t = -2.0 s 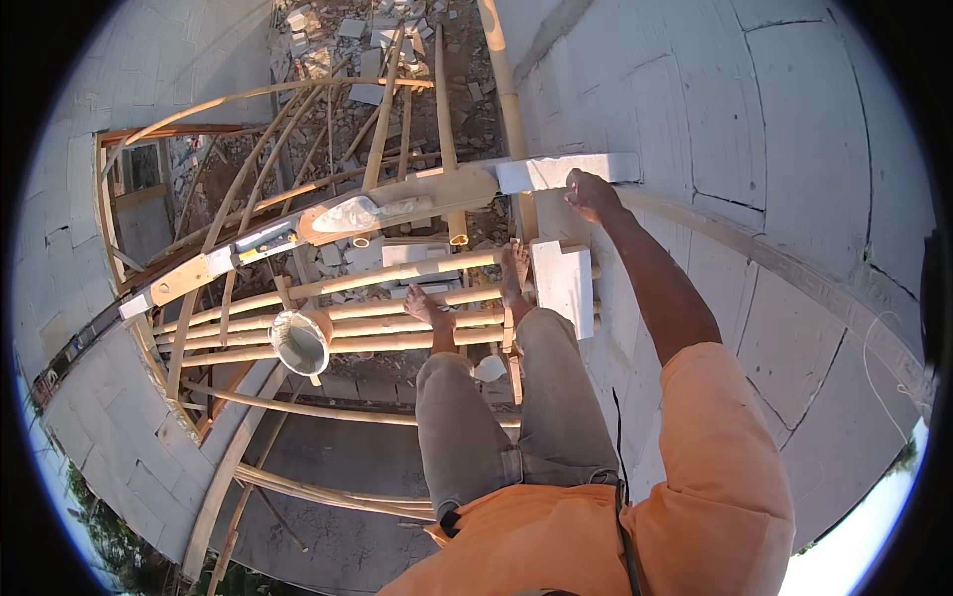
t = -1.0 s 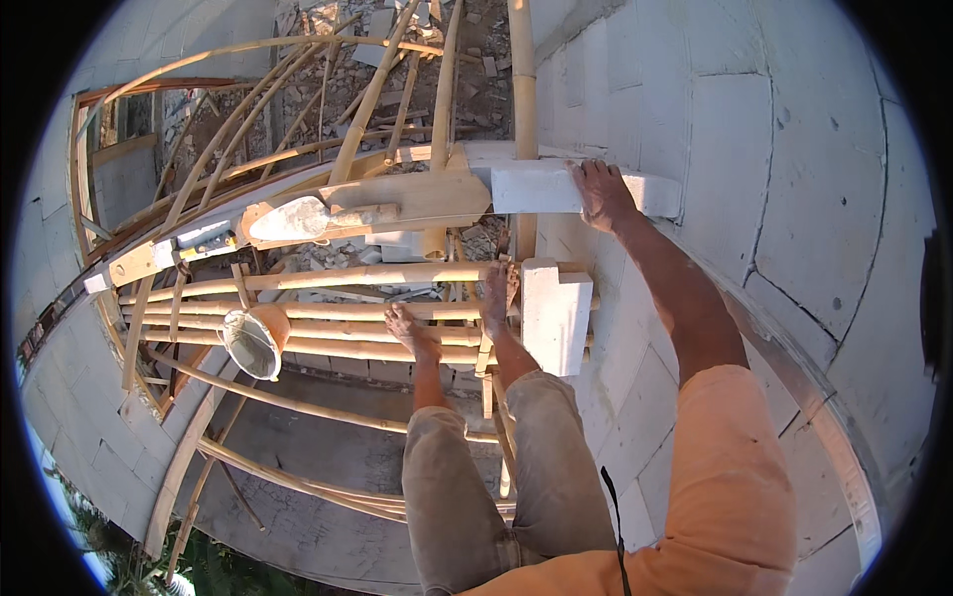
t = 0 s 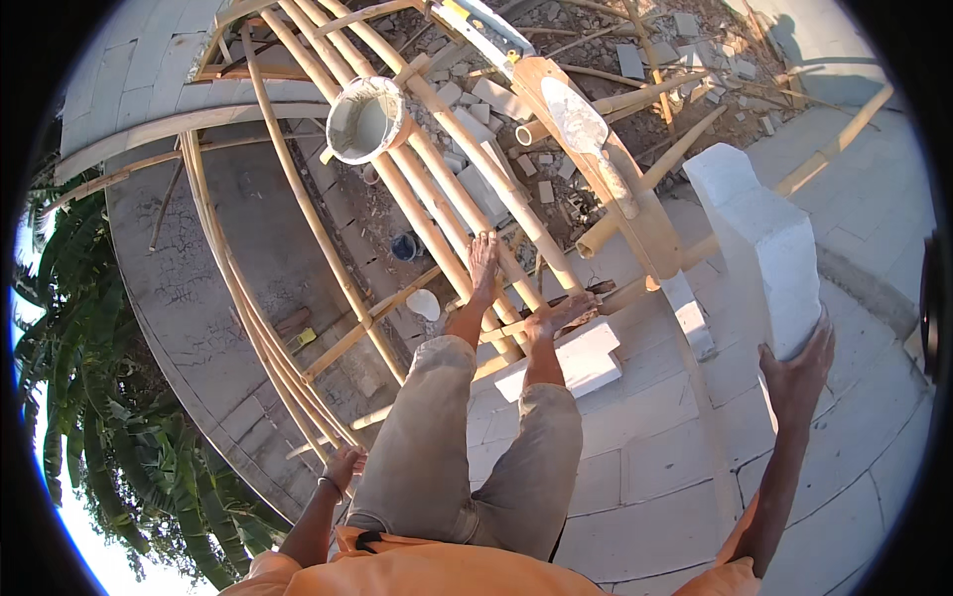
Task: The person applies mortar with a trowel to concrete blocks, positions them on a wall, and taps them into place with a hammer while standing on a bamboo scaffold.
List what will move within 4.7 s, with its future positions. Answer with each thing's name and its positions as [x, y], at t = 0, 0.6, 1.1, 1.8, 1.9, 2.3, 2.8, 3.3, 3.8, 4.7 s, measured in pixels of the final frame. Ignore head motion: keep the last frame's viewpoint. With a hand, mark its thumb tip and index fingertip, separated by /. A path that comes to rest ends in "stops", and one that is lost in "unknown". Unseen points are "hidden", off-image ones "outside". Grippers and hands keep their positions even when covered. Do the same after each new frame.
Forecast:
white concrete block: [765, 253] [358, 214] [393, 202] [409, 193] stops
steel trowel with wooden handle: [585, 131] [585, 131] [585, 131] [585, 131] [585, 131] [542, 123] [645, 280] [636, 376] [572, 348] [529, 271]
mortar bucket: [368, 121] [368, 121] [368, 121] [368, 121] [368, 121] [282, 128] [309, 149] [296, 153] [315, 200] [512, 260]
left hand: [425, 327]/[420, 312] [416, 289]/[422, 292] [407, 263]/[414, 267] [361, 249]/[368, 254] [343, 223]/[352, 227] [311, 149]/[308, 136] [306, 110]/[322, 93] [253, 137]/[261, 127] [261, 243]/[261, 223] [461, 290]/[457, 277]
right hand: [772, 351]/[822, 304] [380, 234]/[365, 191] [375, 211]/[351, 191] [491, 135]/[507, 113] [585, 155]/[602, 135] [589, 192]/[603, 175] [601, 340]/[617, 339] [602, 417]/[611, 417] [546, 420]/[560, 415] [514, 317]/[522, 310]

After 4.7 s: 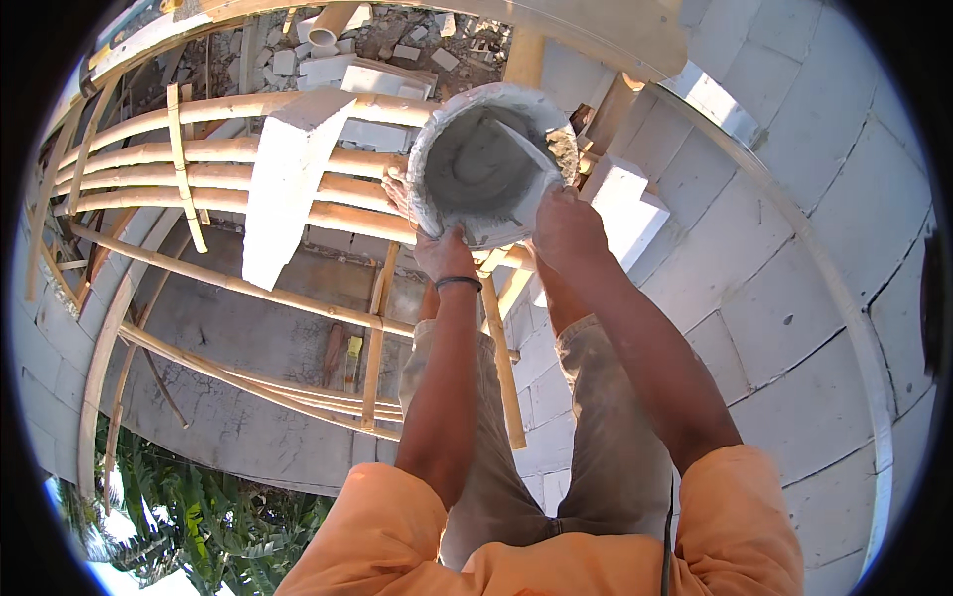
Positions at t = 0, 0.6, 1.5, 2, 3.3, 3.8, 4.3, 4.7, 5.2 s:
steel trowel with wooden handle: [530, 156] [534, 157] [495, 182] [542, 196] [697, 117] [679, 109] [690, 161] [545, 160] [527, 183]
mortar bucket: [490, 167] [495, 168] [491, 164] [471, 164] [433, 164] [444, 168] [461, 170] [489, 169] [492, 168]
left hand: [458, 225]/[443, 210] [476, 226]/[456, 208] [478, 228]/[454, 208] [462, 226]/[439, 206] [429, 225]/[419, 209] [441, 230]/[419, 213] [457, 232]/[430, 214] [480, 229]/[454, 215] [478, 231]/[450, 215]
right hand: [547, 224]/[552, 207] [540, 235]/[547, 224] [538, 221]/[547, 200] [598, 253]/[600, 242] [699, 162]/[708, 156] [672, 156]/[684, 158] [670, 206]/[677, 213] [569, 221]/[577, 217] [574, 230]/[585, 233]

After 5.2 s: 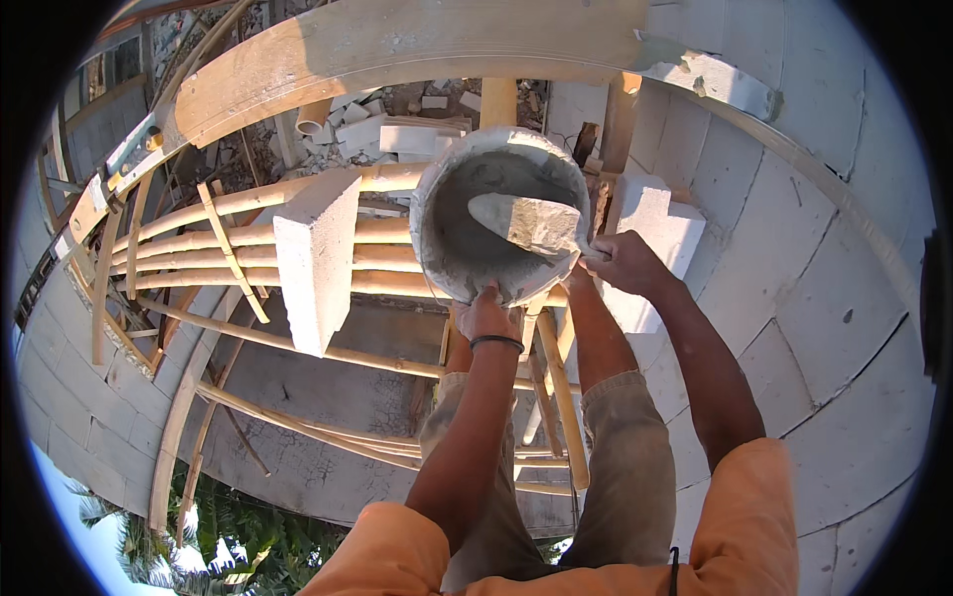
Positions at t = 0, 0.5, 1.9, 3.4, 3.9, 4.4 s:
steel trowel with wooden handle: [533, 225] [639, 160] [617, 134] [711, 120] [645, 106] [663, 164]
mortar bucket: [500, 216] [478, 221] [467, 221] [485, 221] [476, 221] [475, 220]
left hand: [493, 284]/[466, 273] [475, 284]/[451, 271] [460, 286]/[442, 271] [478, 288]/[453, 274] stops
right hand: [587, 264]/[603, 264] [638, 210]/[638, 226] [602, 173]/[594, 184] [704, 150]/[686, 144] [649, 152]/[648, 163] [658, 221]/[646, 226]

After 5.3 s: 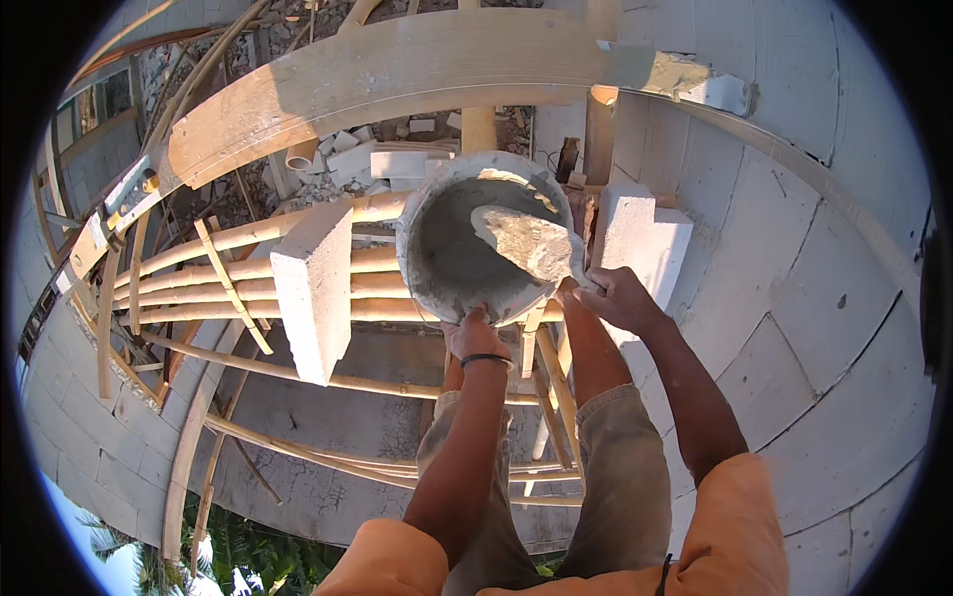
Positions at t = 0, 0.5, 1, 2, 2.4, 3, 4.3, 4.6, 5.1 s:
steel trowel with wooden handle: [536, 246] [689, 118] [695, 102] [681, 119] [605, 194] [518, 239] [708, 101] stops
mortar bucket: [485, 238] [456, 245] [453, 247] [477, 243] [478, 243] [485, 239] [457, 249] stops
left hand: [479, 305]/[451, 297] [456, 309]/[435, 296] [452, 310]/[442, 294] [476, 310]/[449, 298] [476, 312]/[447, 301] [485, 305]/[458, 294] [462, 311]/[435, 300] stops
right hand: [578, 295]/[600, 296] [678, 161]/[657, 159] [695, 123]/[676, 112] [670, 158]/[666, 171] [613, 232]/[597, 251] [566, 283]/[579, 278] [705, 115]/[681, 98] [711, 102]/[692, 82] [694, 108]/[671, 110]

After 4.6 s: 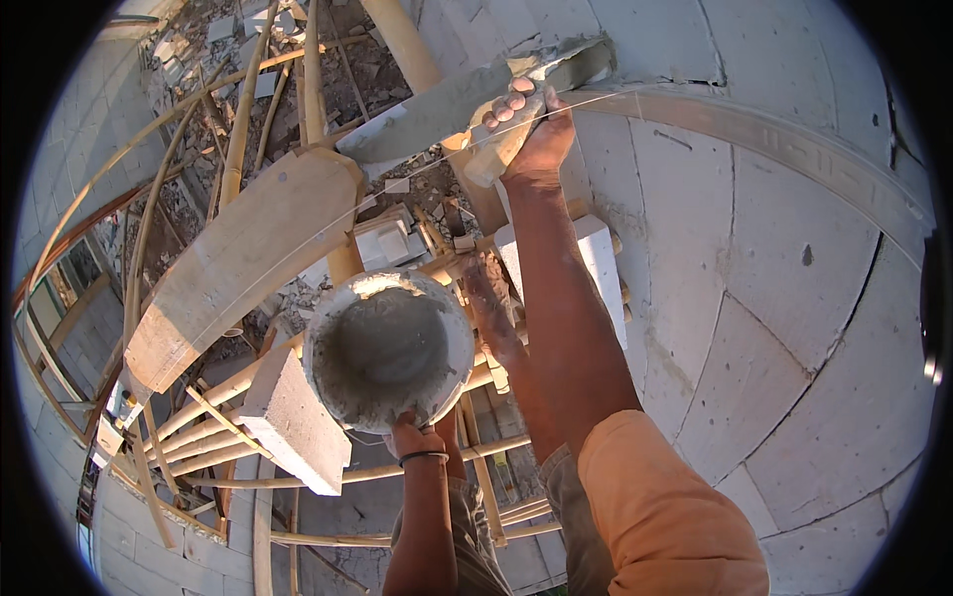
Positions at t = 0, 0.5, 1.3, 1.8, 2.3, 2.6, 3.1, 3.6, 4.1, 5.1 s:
steel trowel with wooden handle: [548, 77] [551, 79] [541, 233] [530, 22] [436, 85] [440, 73] [366, 109] outside [513, 30] [411, 170]
left hand: [410, 409]/[391, 399] [414, 408]/[394, 399] [422, 401]/[397, 395] [418, 401]/[393, 396] [415, 403]/[390, 398] [413, 404]/[389, 399] [413, 403]/[388, 397] [411, 403]/[387, 395] [404, 407]/[384, 400] [390, 411]/[374, 399]
right hand: [550, 91]/[515, 83] [538, 107]/[518, 122] [582, 278]/[579, 295] [647, 140]/[666, 143] [510, 109]/[519, 94] [522, 95]/[533, 76] [439, 109]/[445, 107] [640, 27]/[648, 21] [637, 82]/[667, 94] [442, 219]/[446, 221]

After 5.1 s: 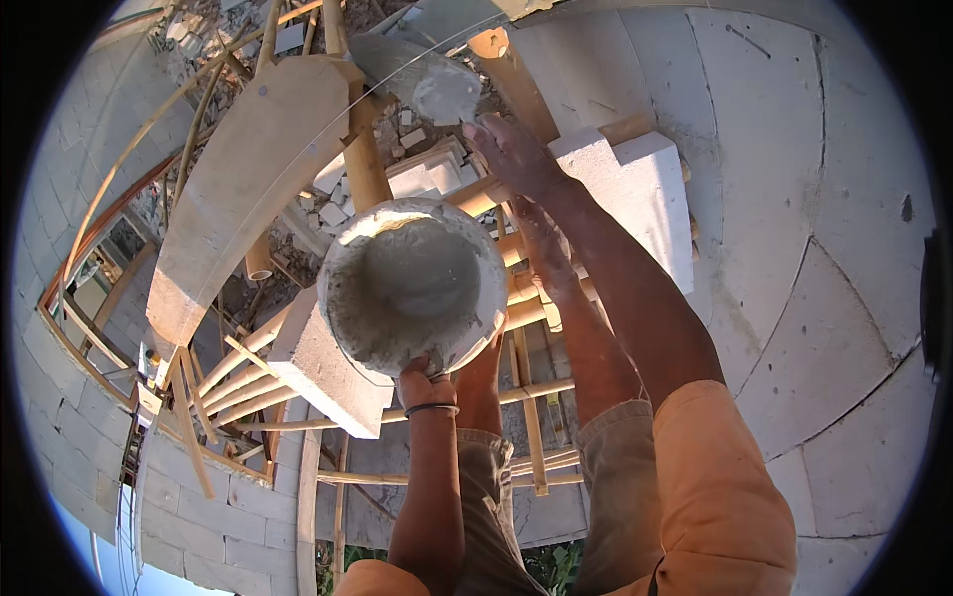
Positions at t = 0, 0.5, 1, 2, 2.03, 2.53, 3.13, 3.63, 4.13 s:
white concrete block: [328, 372] [328, 372] [328, 372] [328, 372] [328, 372] [328, 372] [338, 372] [320, 392] [330, 402]
steel trowel with wooden handle: [432, 83] [506, 164] [395, 286] [258, 425] [260, 422] [282, 380] [253, 412] [253, 412] [276, 402]
mortar bucket: [412, 288] [417, 284] [422, 279] [276, 441] [279, 439] [305, 395] [275, 424] [275, 424] [292, 412]
left hand: [425, 353]/[409, 340] [432, 348]/[416, 335] [450, 337]/[426, 324] [324, 444]/[322, 441] [323, 439]/[322, 436] [342, 392]/[343, 388] [373, 407]/[332, 407] [366, 394]/[334, 392] [327, 398]/[335, 391]
right hand: [473, 134]/[479, 138] [562, 225]/[577, 234] [482, 295]/[491, 278] [442, 413]/[449, 386] [438, 415]/[444, 390] [337, 420]/[326, 403] [331, 391]/[315, 390] [285, 419]/[255, 411] [273, 398]/[274, 393]

